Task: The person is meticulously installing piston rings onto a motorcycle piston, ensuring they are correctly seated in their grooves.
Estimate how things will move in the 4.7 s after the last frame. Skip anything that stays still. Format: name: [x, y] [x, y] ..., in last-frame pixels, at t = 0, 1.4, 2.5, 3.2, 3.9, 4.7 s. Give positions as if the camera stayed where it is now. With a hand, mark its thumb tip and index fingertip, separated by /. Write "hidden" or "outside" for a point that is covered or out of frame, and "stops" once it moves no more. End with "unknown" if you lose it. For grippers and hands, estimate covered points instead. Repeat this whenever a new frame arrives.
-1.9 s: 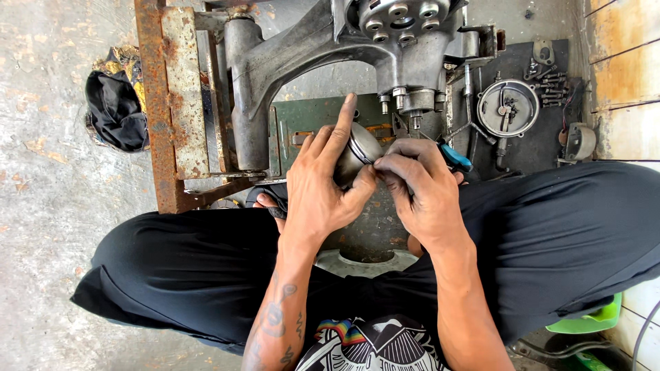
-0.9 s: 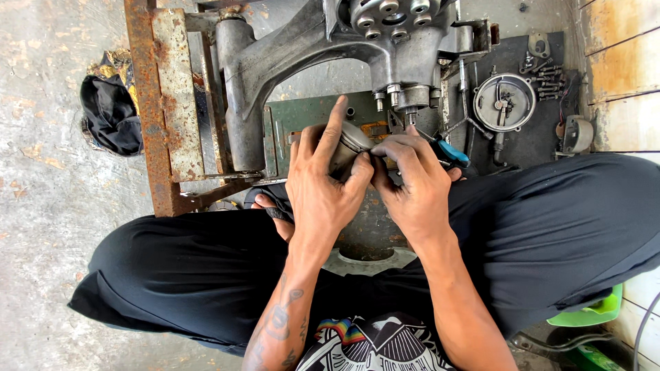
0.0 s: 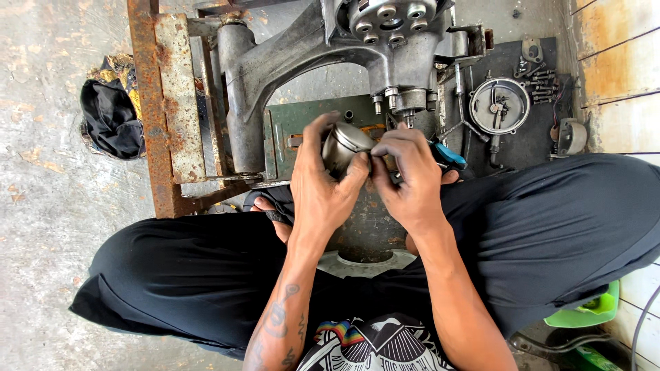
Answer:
silver motorcycle piston with rings: [345, 147] [379, 149] [365, 153] [363, 155] [362, 155] [378, 136]
left hand: [364, 160]/[338, 109] [376, 166]/[395, 126] [368, 190]/[382, 147] [371, 190]/[383, 148] [361, 144]/[356, 122] [380, 176]/[363, 95]
right hand: [377, 154]/[376, 152] [392, 184]/[409, 135] [390, 165]/[389, 142] [393, 157]/[386, 144] [392, 155]/[381, 143] [391, 161]/[399, 115]

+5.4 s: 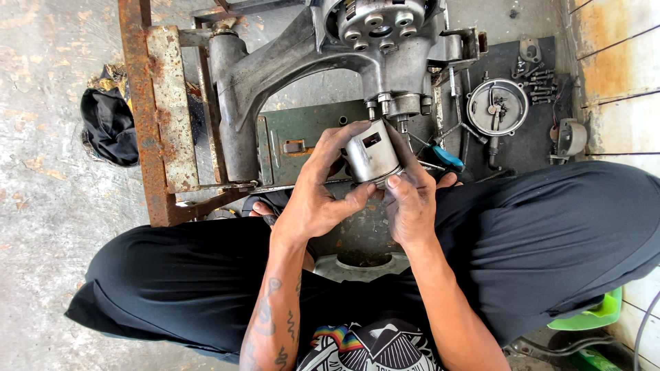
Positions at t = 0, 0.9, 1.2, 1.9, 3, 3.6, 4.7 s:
silver motorcycle piston with rings: [372, 154] [359, 160] [358, 159] [355, 149] [357, 152] [364, 165] [362, 158]
left hand: [374, 188]/[366, 123] [365, 195]/[373, 147] [361, 189]/[368, 150] [338, 140]/[346, 109] [365, 169]/[343, 116] [367, 166]/[351, 119] [375, 165]/[358, 130]
right hand: [389, 178]/[393, 130] [395, 175]/[387, 149] [393, 173]/[389, 157] [369, 169]/[385, 131] [368, 169]/[378, 133] [383, 165]/[373, 127] [383, 167]/[392, 135]

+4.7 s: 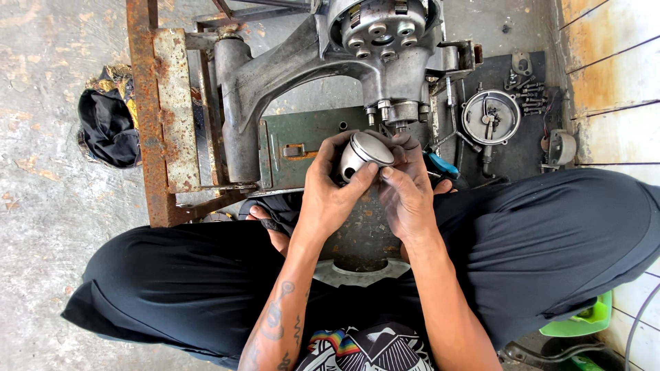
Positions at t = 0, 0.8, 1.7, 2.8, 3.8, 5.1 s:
silver motorcycle piston with rings: [363, 160] [356, 154] [359, 162] [344, 165] [342, 180] [359, 171]
left hand: [376, 166]/[359, 133] [371, 164]/[356, 128] [364, 157]/[358, 121] [358, 168]/[351, 127] [355, 170]/[347, 149] [359, 162]/[363, 129]
right hand: [383, 169]/[393, 138] [376, 169]/[375, 131] [387, 159]/[378, 132] [362, 170]/[369, 163] [360, 191]/[357, 170] [388, 164]/[358, 148]

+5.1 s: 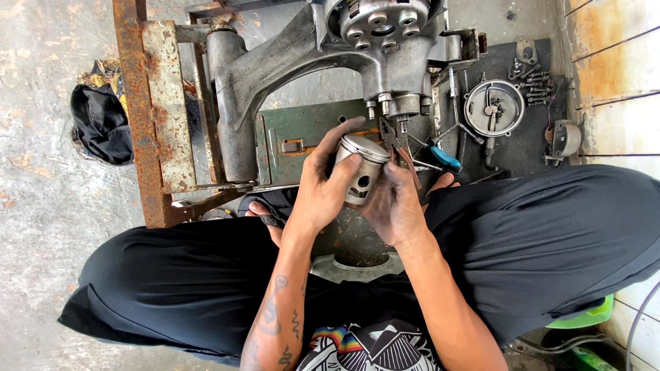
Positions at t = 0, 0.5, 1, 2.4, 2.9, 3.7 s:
silver motorcycle piston with rings: [359, 169] [361, 169] [347, 166] [348, 164] [345, 168] [344, 167]
left hand: [359, 161]/[363, 125] [368, 175]/[344, 105] [351, 170]/[339, 109] [359, 166]/[331, 111] [357, 169]/[332, 118] [354, 167]/[329, 124]
right hand: [389, 162]/[357, 145] [392, 169]/[368, 142] [374, 174]/[377, 128] [376, 166]/[378, 152] [369, 170]/[366, 159] [374, 170]/[367, 161]

